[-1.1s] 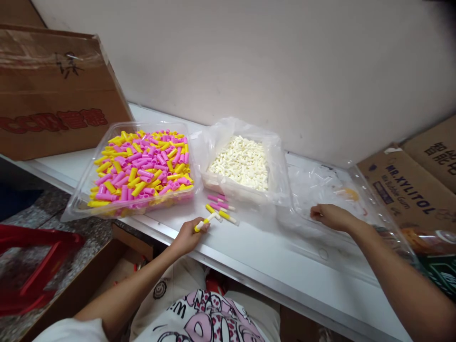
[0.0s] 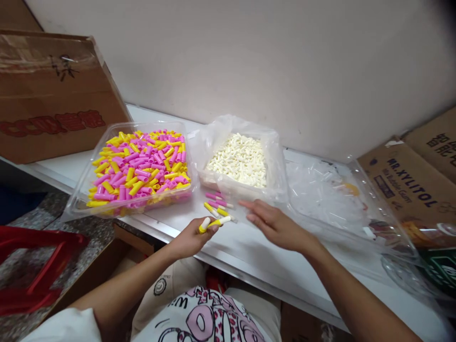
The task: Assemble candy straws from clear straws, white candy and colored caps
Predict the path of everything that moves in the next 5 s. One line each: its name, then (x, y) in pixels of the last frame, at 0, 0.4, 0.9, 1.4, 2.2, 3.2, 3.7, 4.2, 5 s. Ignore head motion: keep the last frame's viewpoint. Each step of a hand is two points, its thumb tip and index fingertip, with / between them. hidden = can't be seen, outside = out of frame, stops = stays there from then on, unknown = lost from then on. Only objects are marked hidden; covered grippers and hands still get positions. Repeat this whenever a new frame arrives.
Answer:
yellow candy straw with white tip: (219, 221) (210, 227) (209, 235) (217, 238) (200, 210) (200, 210) (200, 210) (200, 210) hidden
yellow candy straw with white tip: (204, 225) (201, 230) (202, 235) (209, 253) (198, 220) (205, 219) (203, 224) (216, 226) hidden
left hand: (220, 225)/(220, 232) (217, 229)/(217, 236) (221, 236)/(217, 247) (215, 237)/(214, 232) (200, 224)/(197, 226) (211, 224)/(207, 233) (209, 227)/(210, 236) (220, 232)/(222, 241) (208, 217)/(213, 212)
right hand: (256, 213)/(246, 206) (241, 225)/(232, 219) (237, 237)/(231, 229) (231, 225)/(238, 235) (236, 168)/(236, 169) (286, 175)/(287, 167) (301, 189)/(302, 187) (231, 225)/(228, 221) (225, 217)/(227, 202)

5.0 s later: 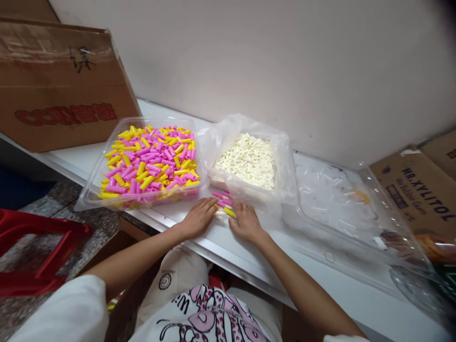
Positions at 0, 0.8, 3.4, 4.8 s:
left hand: (215, 217)/(219, 211) (215, 213)/(223, 203) (158, 172)/(157, 166) (222, 202)/(219, 215)
right hand: (231, 217)/(233, 202) (231, 215)/(229, 203) (268, 174)/(265, 178) (231, 212)/(228, 214)

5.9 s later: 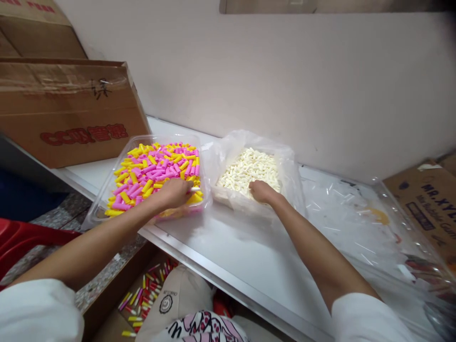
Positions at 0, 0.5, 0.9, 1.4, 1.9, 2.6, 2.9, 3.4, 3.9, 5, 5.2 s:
pink candy straw with white tip: (194, 189) (189, 209) (191, 223) (192, 184) (183, 181) (197, 230) (199, 230) (168, 173) (175, 177) (202, 220) (197, 229)
pink candy straw with white tip: hidden (210, 211) (217, 225) (198, 181) (188, 177) (205, 226) (207, 226) (170, 169) hidden (207, 214) (202, 226)
pink candy straw with white tip: hidden hidden hidden hidden hidden (215, 228) hidden hidden hidden (212, 216) (209, 227)
pink candy straw with white tip: hidden hidden hidden hidden hidden hidden hidden hidden hidden (225, 219) (217, 230)
left hand: (193, 193)/(187, 195) (207, 212)/(207, 218) (213, 224)/(215, 234) (201, 194)/(199, 193) (200, 185)/(197, 192) (215, 238)/(207, 244) (208, 234)/(203, 236) (167, 178)/(164, 178) (183, 180)/(177, 183) (223, 225)/(217, 229) (219, 235)/(215, 237)
right hand: (252, 190)/(251, 191) (224, 201)/(225, 205) (224, 220)/(223, 225) (251, 181)/(248, 180) (250, 193)/(249, 192) (222, 224)/(221, 230) (214, 225)/(209, 226) (256, 184)/(254, 183) (248, 184)/(247, 183) (285, 200)/(280, 195) (333, 212)/(329, 209)

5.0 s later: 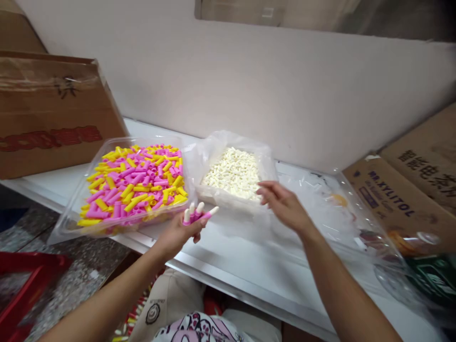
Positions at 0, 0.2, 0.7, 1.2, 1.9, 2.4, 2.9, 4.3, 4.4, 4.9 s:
pink candy straw with white tip: (187, 218) (183, 228) (205, 235) (203, 232) (200, 237) (206, 275) (205, 237) (213, 272) (214, 265) (208, 228)
pink candy straw with white tip: (192, 212) (188, 223) (213, 231) (210, 229) (208, 234) (213, 267) (208, 230) (221, 263) (221, 256) (210, 223)
pink candy straw with white tip: (197, 213) (193, 224) (216, 231) (215, 228) (216, 235) (222, 257) (210, 224) (224, 252) (226, 248) (208, 230)
pink candy straw with white tip: (209, 215) (203, 226) (228, 233) (229, 230) (228, 240) (230, 249) hidden (204, 210) stops
left hand: (208, 220)/(202, 225) (205, 230)/(202, 234) (228, 239)/(222, 246) (227, 236)/(217, 242) (226, 248)/(208, 247) (215, 258)/(222, 248) (198, 237)/(209, 224) (210, 255)/(222, 251) (206, 249)/(221, 241) (204, 227)/(210, 215)
right hand: (263, 191)/(259, 188) (304, 199)/(302, 198) (294, 211)/(291, 207) (267, 211)/(256, 213) (232, 245)/(233, 238) (231, 250)/(234, 253) (293, 199)/(291, 200) (225, 243)/(237, 265) (238, 233)/(245, 246) (308, 224)/(305, 220)

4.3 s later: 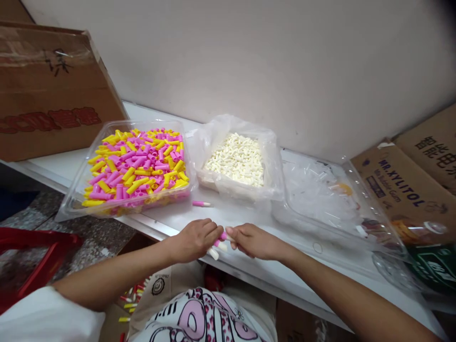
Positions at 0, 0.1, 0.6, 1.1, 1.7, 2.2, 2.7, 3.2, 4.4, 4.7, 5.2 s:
pink candy straw with white tip: (213, 253) (214, 247) (209, 214) (192, 216) (205, 221) (204, 227) (214, 254) (201, 219) (220, 238) (213, 212) (208, 200)
pink candy straw with white tip: (220, 245) (220, 239) (211, 208) (201, 211) (216, 216) (215, 228) (221, 237) (199, 200) stops
pink candy straw with white tip: (224, 236) (226, 232) (208, 214) (193, 199) stops
left hand: (210, 238)/(222, 235) (207, 232)/(221, 225) (205, 212)/(211, 200) (207, 213)/(205, 221) (223, 218)/(220, 229) (223, 232)/(223, 242) (218, 239)/(222, 235) (208, 219)/(206, 221) (219, 240)/(215, 237) (214, 224)/(214, 208) (176, 173)/(176, 172)
right hand: (225, 226)/(236, 248) (238, 217)/(245, 230) (310, 211)/(307, 207) (309, 193)/(316, 202) (233, 230)/(229, 226) (229, 231)/(230, 229) (227, 226)/(235, 245) (305, 211)/(305, 209) (224, 227)/(233, 247) (251, 189)/(251, 193) (245, 173)/(245, 175)

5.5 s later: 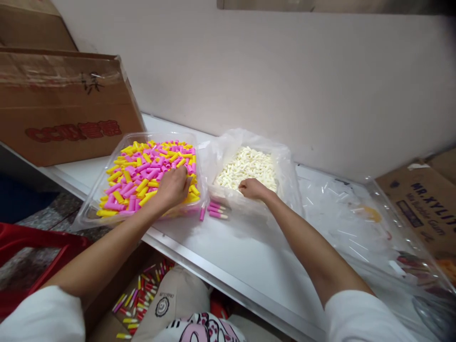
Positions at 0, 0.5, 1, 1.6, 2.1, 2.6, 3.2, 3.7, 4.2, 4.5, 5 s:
yellow candy straw with white tip: hidden (208, 225) (217, 262) (176, 187) (205, 213) (214, 219) (212, 219) (198, 220) (203, 236) (173, 190) (169, 179)
yellow candy straw cap: hidden hidden hidden hidden (211, 221) (223, 224) (224, 222) (209, 222) (211, 237) (183, 190) hidden
left hand: (190, 180)/(188, 180) (215, 229)/(217, 232) unknown
right hand: (243, 191)/(239, 192) (227, 216)/(224, 218) (226, 262)/(217, 257) (315, 197)/(313, 195) (326, 211)/(320, 209) (288, 192)/(286, 196) (259, 192)/(258, 192) (228, 207)/(227, 209) (218, 232)/(218, 237) (258, 200)/(254, 192) (283, 188)/(282, 192)

